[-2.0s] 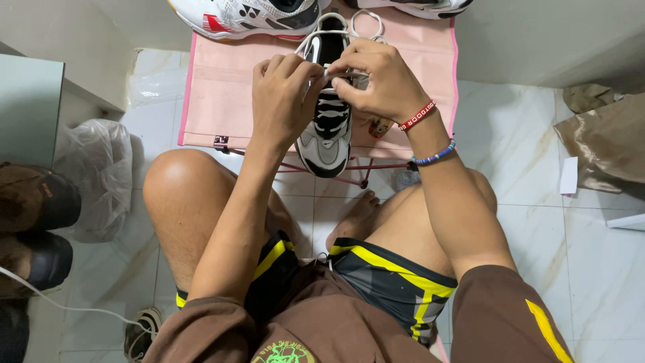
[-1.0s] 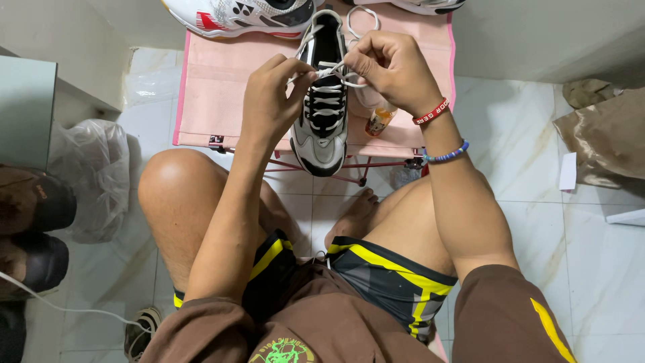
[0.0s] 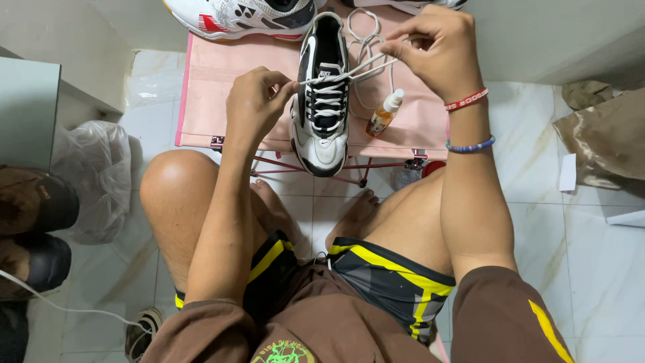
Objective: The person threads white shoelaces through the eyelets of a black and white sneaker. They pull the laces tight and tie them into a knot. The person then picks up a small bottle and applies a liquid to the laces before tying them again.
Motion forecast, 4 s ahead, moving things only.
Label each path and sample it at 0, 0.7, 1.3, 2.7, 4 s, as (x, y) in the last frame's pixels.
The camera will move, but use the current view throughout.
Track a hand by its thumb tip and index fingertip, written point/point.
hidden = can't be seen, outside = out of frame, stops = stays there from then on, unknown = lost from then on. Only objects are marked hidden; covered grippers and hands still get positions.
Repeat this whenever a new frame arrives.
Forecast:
left hand: (299, 82)/(293, 91) (284, 87)/(278, 101) (308, 63)/(313, 78) (319, 66)/(331, 65) (322, 72)/(305, 65)
right hand: (374, 45)/(390, 40) (403, 69)/(417, 73) (384, 16)/(380, 44) (361, 80)/(361, 80) (335, 61)/(337, 54)

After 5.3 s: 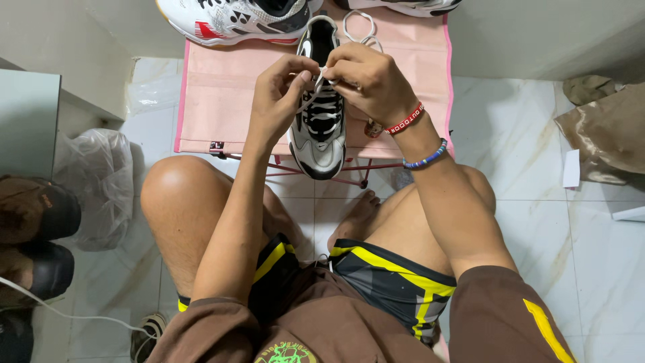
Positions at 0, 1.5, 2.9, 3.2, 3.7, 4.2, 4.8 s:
small spray bottle: (375, 125) (375, 125) (401, 46) (382, 48) (363, 54) (360, 61) (350, 74)
white shoelace: (321, 83) (318, 86) (340, 103) stops
left hand: (307, 74)/(317, 70) (265, 91)/(273, 97) (336, 101)/(326, 88) (336, 110)/(329, 84) (329, 113)/(333, 90) (327, 116)/(337, 91) (332, 109)/(335, 95)
right hand: (326, 77)/(329, 78) (379, 78)/(390, 81) (401, 45)/outside (364, 64)/(364, 1) (363, 73)/(343, 15) (358, 79)/(336, 36) (354, 92)/(326, 57)

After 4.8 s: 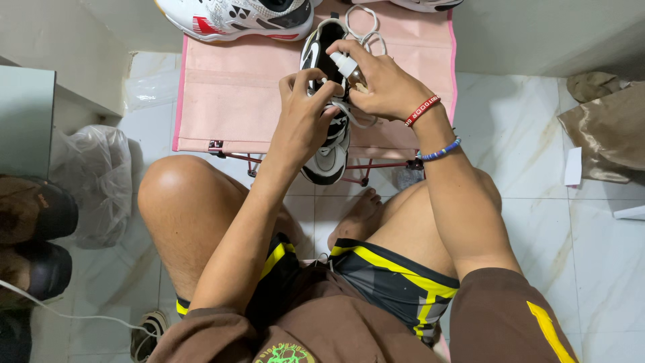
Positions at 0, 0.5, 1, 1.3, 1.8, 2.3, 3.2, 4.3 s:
small spray bottle: (355, 75) (354, 76) (359, 77) (361, 82) (364, 77) (359, 67) (408, 51) (386, 42)
left hand: (334, 108)/(338, 94) (333, 109)/(340, 94) (336, 111)/(337, 92) (336, 111)/(337, 94) (335, 111)/(338, 93) (335, 109)/(337, 92) (310, 85)/(313, 79) (319, 93)/(326, 87)
right hand: (357, 91)/(329, 55) (358, 91)/(328, 54) (362, 97)/(333, 61) (371, 100)/(337, 73) (367, 96)/(341, 68) (364, 88)/(338, 57) (400, 60)/(393, 13) (370, 41)/(380, 13)

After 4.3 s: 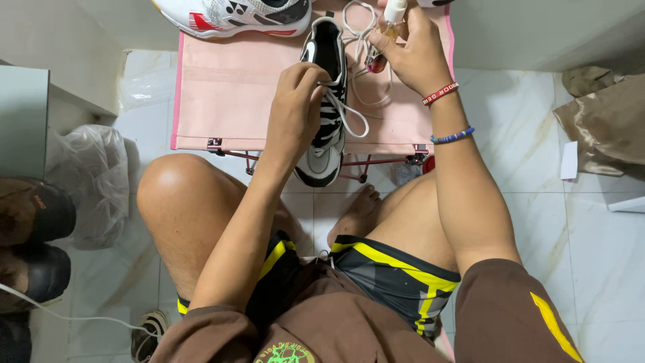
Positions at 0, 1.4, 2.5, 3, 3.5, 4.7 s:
black and white sneaker: (324, 101) (319, 105) (323, 101) (323, 101) (325, 97) (395, 58)
small spray bottle: (386, 36) (217, 94) (242, 37) stops
left hand: (320, 89)/(327, 82) (226, 113)/(203, 98) (247, 57)/(241, 34) (254, 57)/(206, 25) (352, 125)/(288, 56) (345, 86)/(329, 49)
right hand: (370, 36)/(380, 7) (342, 75)/(338, 68) (342, 76)/(336, 72) (364, 53)/(354, 49) (375, 76)/(363, 70) (405, 38)/(420, 17)

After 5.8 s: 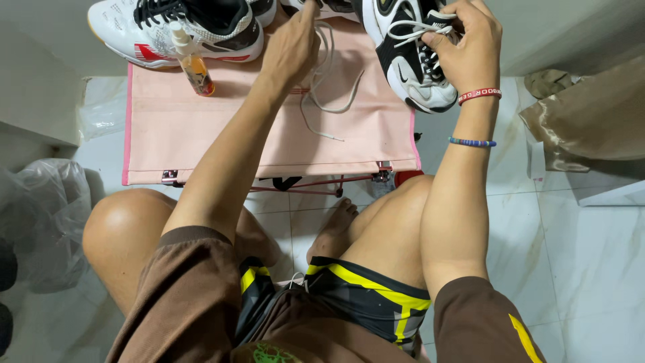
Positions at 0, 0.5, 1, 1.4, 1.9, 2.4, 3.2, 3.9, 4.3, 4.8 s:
black and white sneaker: (411, 48) (413, 53) (427, 37) (377, 21) (327, 17) (335, 7) (344, 10) stops
black and white sneaker: (335, 8) (326, 8) (314, 7) (273, 66) (268, 102) (273, 95) (260, 96) (305, 110) (291, 110) (282, 110)
white shoelace: (328, 81) (325, 67) (321, 44) (281, 105) (243, 124) (248, 127) (227, 132) (84, 125) (113, 136) (138, 140)
right hand: (428, 37)/(438, 20) (429, 46)/(441, 28) (451, 28)/(460, 13) (404, 18)/(409, 2) (369, 8)/outside outside (283, 112)/(285, 87) (305, 90)/(316, 79) (283, 87)/(296, 79) (246, 86)/(246, 72)

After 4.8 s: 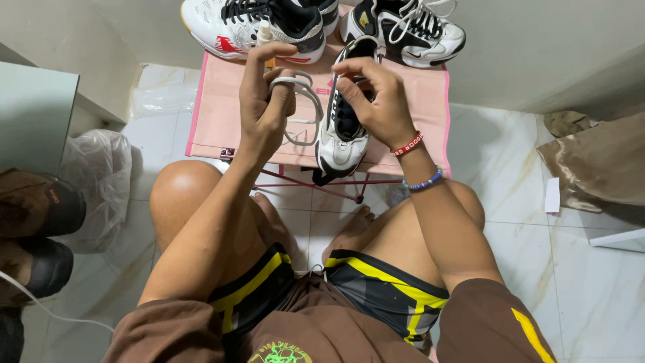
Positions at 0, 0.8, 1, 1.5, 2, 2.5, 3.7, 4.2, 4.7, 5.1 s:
white shoelace: (300, 99) (341, 66) (349, 79) (326, 88) (319, 116) (308, 143) (304, 161) stops
left hand: (287, 73)/(294, 55) (288, 84)/(288, 79) (320, 107)/(318, 59) (297, 96)/(286, 104) (333, 108)/(348, 82) (328, 89)/(328, 96) (336, 123)/(340, 120) (333, 135)/(343, 131) stops
right hand: (336, 81)/(334, 71) (403, 54)/(401, 46) (368, 81)/(368, 76) (373, 87)/(369, 88) (350, 88)/(339, 89) (325, 111)/(330, 126) (370, 134)/(366, 128) (360, 140)/(357, 136) (357, 142)/(355, 139) (353, 138)/(349, 133)

